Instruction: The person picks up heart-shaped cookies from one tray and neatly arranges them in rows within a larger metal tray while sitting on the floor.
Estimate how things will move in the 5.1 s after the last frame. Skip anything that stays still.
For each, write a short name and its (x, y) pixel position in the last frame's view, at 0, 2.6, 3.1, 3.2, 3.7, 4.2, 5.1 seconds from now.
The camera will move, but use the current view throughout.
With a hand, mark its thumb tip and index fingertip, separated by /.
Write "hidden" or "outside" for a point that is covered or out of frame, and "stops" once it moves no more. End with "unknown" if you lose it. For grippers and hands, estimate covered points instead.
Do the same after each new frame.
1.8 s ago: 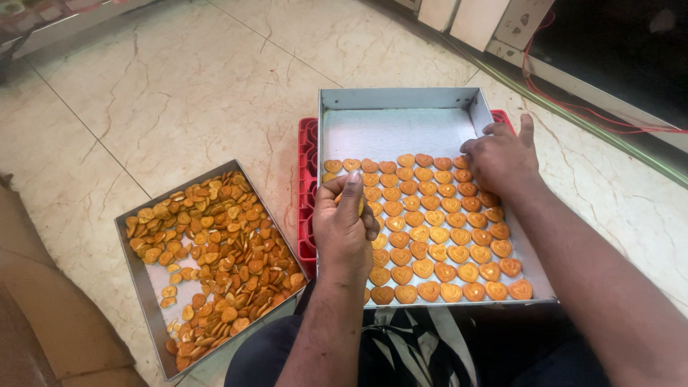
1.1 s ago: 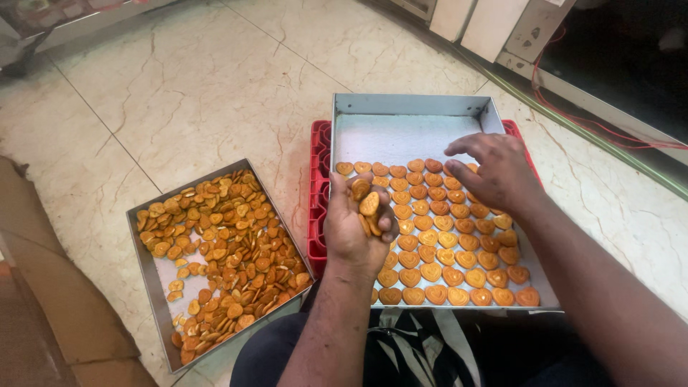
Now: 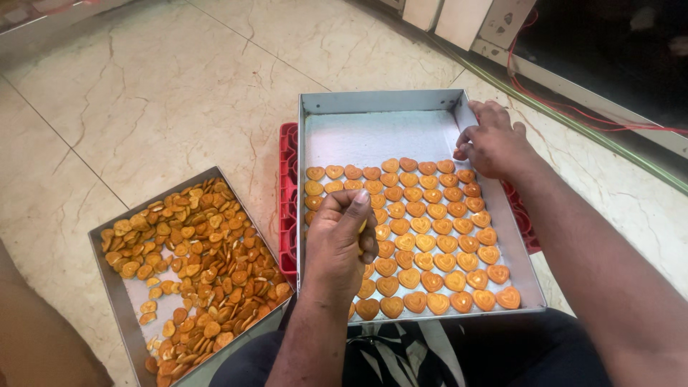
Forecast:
handful of heart-shaped cookies: (362, 226) hidden hidden (196, 275) (171, 252) (360, 266) (272, 236)
large metal tray: (400, 206) hidden (415, 198) stops
heart-shaped cookie: hidden hidden hidden hidden hidden (374, 284) (345, 253)
left hand: (362, 194)/(362, 199) (261, 301)/(244, 279) (231, 282)/(221, 276) (209, 269)/(200, 267) (157, 225)/(149, 229) (345, 225)/(340, 224) (266, 213)/(251, 202)

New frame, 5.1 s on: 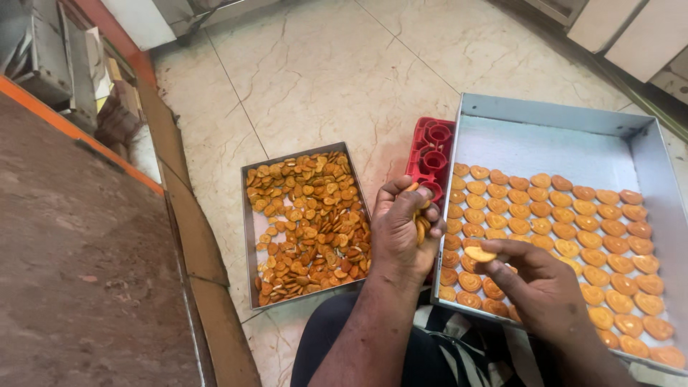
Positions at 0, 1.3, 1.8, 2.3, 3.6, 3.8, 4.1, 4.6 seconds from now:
handful of heart-shaped cookies: (419, 215) (415, 238) (415, 240) (450, 258) (439, 236) (439, 237) (446, 248) (444, 242)
heart-shaped cookie: (479, 254) (450, 314) (446, 310) hidden (471, 303) stops
heart-shaped cookie: hidden hidden hidden (455, 274) (470, 306) (469, 306) (469, 306) (495, 310)
left hand: (423, 192)/(407, 180) (411, 195)/(409, 195) (407, 198)/(407, 197) (433, 219)/(433, 216) (454, 212)/(446, 213) (455, 213)/(446, 214) (441, 206)/(444, 213) (408, 203)/(445, 210)
right hand: (493, 265)/(485, 245) (450, 313)/(460, 302) (448, 305)/(457, 301) (458, 291)/(466, 269) (471, 300)/(482, 296) (469, 302)/(480, 295) (471, 304)/(474, 295) (469, 289)/(479, 278)

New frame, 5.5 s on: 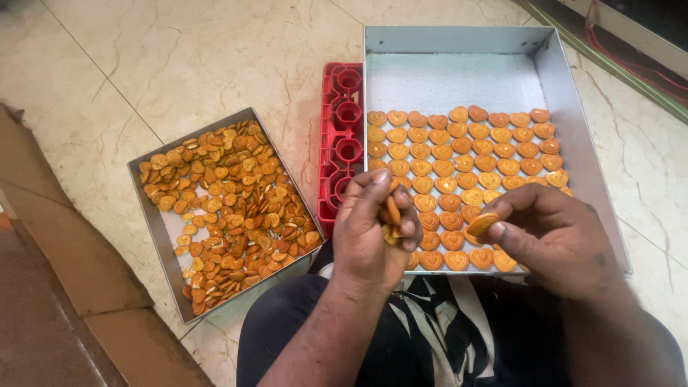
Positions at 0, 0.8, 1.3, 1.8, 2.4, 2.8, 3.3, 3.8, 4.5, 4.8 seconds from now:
handful of heart-shaped cookies: (391, 213) (388, 213) (391, 212) (421, 229) (404, 228) (400, 221) (388, 216) (437, 242) (425, 238) (361, 215)
heart-shaped cookie: (482, 225) (452, 257) (450, 258) (427, 263) stops
heart-shaped cookie: hidden hidden hidden (429, 209) (480, 248) (477, 257) hidden hidden (457, 264) (457, 264)
heart-shaped cookie: hidden hidden hidden hidden hidden hidden hidden (447, 240) (545, 216) (516, 239)
left hand: (378, 178)/(381, 178) (371, 181)/(384, 179) (347, 177)/(389, 180) (406, 186)/(429, 189) (392, 182)/(409, 184) (365, 177)/(402, 183) (338, 178)/(383, 177) (424, 199)/(432, 206) (426, 190)/(437, 213) (357, 172)/(363, 184)
right hand: (491, 232)/(487, 221) (439, 258)/(440, 247) (440, 259)/(441, 251) (455, 232)/(449, 219) (482, 245)/(481, 233) (465, 255)/(467, 245) (463, 257)/(462, 241) (447, 254)/(442, 220) (561, 205)/(560, 210) (506, 247)/(496, 227)

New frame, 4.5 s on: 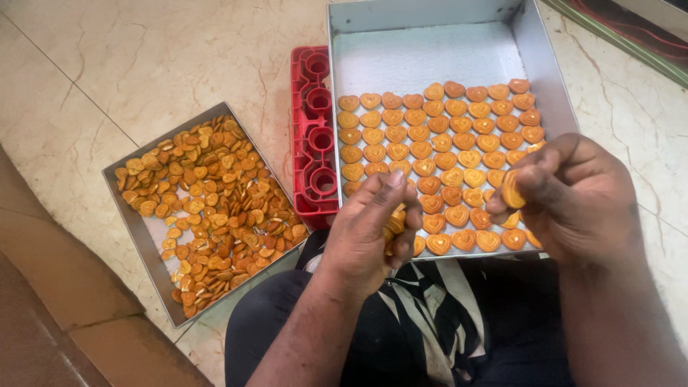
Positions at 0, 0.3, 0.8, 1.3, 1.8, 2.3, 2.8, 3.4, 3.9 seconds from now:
handful of heart-shaped cookies: (394, 223) (326, 204) (295, 197) (288, 191) (189, 244) hidden hidden hidden (177, 237)
heart-shaped cookie: (514, 189) (493, 213) (462, 242) (463, 243) (458, 250) stops
left hand: (390, 173)/(406, 195) (317, 160)/(325, 172) (277, 153)/(290, 163) (260, 146)/(279, 155) (166, 221)/(177, 225) (234, 249)/(200, 237) (224, 239)/(206, 242) (243, 239)/(221, 233) (183, 226)/(178, 227)
right hand: (528, 176)/(529, 181) (483, 223)/(473, 204) (464, 241)/(461, 225) (466, 239)/(467, 230) (460, 205)/(466, 192) (469, 207)/(473, 197) (431, 257)/(444, 251) (425, 258)/(445, 253) (424, 259)/(443, 252)

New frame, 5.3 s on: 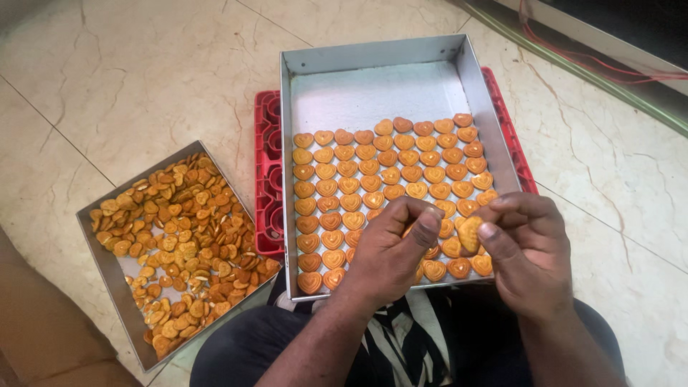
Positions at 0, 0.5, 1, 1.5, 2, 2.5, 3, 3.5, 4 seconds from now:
handful of heart-shaped cookies: hidden (400, 246) (397, 241) (382, 232) (389, 233) (383, 236) (398, 239) (392, 232) (418, 240)
heart-shaped cookie: (471, 233) (436, 270) stops
heart-shaped cookie: hidden hidden hidden (387, 261) (394, 256) (464, 234) (464, 270) (463, 271) hidden
left hand: (425, 212)/(437, 219) (401, 197)/(405, 208) (393, 193)/(401, 204) (360, 184)/(390, 194) (365, 191)/(380, 196) (368, 196)/(374, 202) (388, 199)/(394, 206) (365, 193)/(398, 203) (381, 194)/(425, 203)
right hand: (485, 229)/(487, 211) (452, 263)/(444, 249) (441, 272)/(438, 260) (439, 264)/(441, 245) (401, 272)/(406, 251) (472, 247)/(468, 232) (473, 271)/(459, 255) (464, 269)/(460, 253) (443, 249)/(442, 221)

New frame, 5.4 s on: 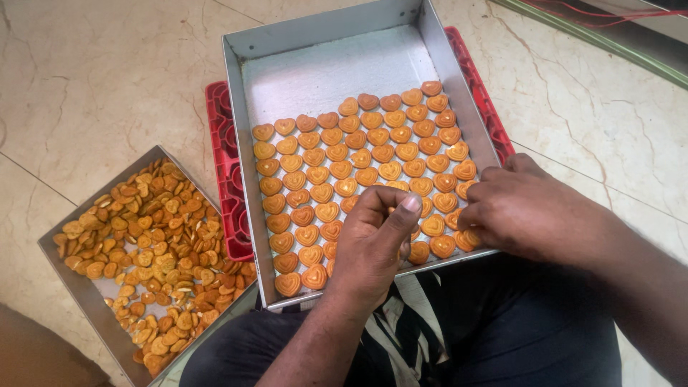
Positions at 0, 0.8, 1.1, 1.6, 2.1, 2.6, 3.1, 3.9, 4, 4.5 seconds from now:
handful of heart-shaped cookies: hidden (376, 226) (371, 225) (379, 225) hidden hidden hidden (287, 206) (283, 203) hidden
heart-shaped cookie: hidden hidden hidden (385, 228) (445, 192) (488, 227) (490, 230) (440, 248) stops
heart-shaped cookie: hidden hidden hidden hidden hidden hidden hidden (302, 219) (311, 213) (328, 202)
left hand: (411, 200)/(412, 204) (356, 180)/(383, 192) (339, 178)/(375, 188) (368, 181)/(365, 183) (388, 182)/(389, 192) (383, 179)/(386, 188) (389, 181)/(391, 190) (253, 169)/(276, 175) (252, 166)/(269, 174) (273, 157)/(288, 174)
right hand: (476, 242)/(466, 231) (470, 242)/(471, 231) (455, 235)/(454, 212) (384, 243)/(382, 217) (446, 202)/(441, 182) (487, 221)/(483, 212) (490, 225)/(488, 220) (305, 231)/(297, 209) (315, 227)/(308, 204) (329, 207)/(328, 181)

